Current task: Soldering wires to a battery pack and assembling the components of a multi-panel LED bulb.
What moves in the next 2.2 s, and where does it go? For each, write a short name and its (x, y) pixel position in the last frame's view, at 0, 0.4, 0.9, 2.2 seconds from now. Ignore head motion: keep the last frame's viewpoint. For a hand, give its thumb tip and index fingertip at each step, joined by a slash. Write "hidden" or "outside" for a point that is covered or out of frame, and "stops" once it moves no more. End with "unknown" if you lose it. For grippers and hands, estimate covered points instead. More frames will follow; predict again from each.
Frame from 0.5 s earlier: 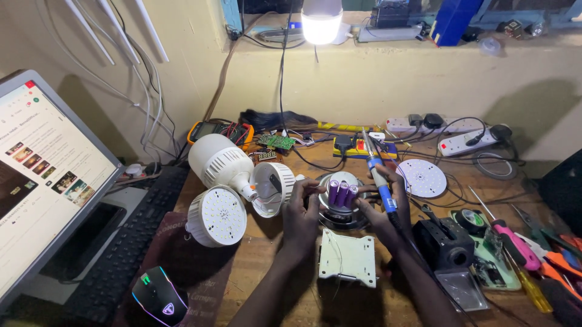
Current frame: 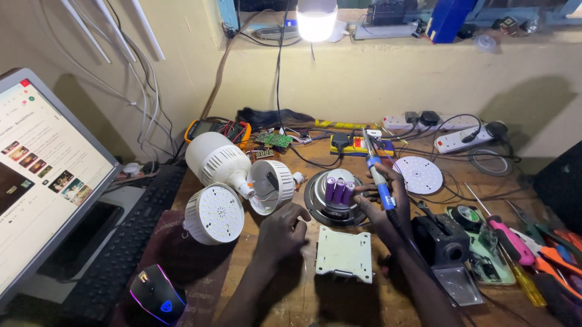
blue-handled soldering iron: (380, 178) (386, 178) (390, 176) (404, 180)
open white bulb housing: (273, 186) (270, 177) (271, 175) (289, 191)
left hand: (303, 219)/(307, 217) (263, 197)/(264, 189) (281, 192)/(264, 179) (303, 151)/(300, 136)
right hand: (357, 199)/(379, 165) (366, 195)/(387, 165) (369, 193)/(391, 165) (393, 184)/(403, 166)

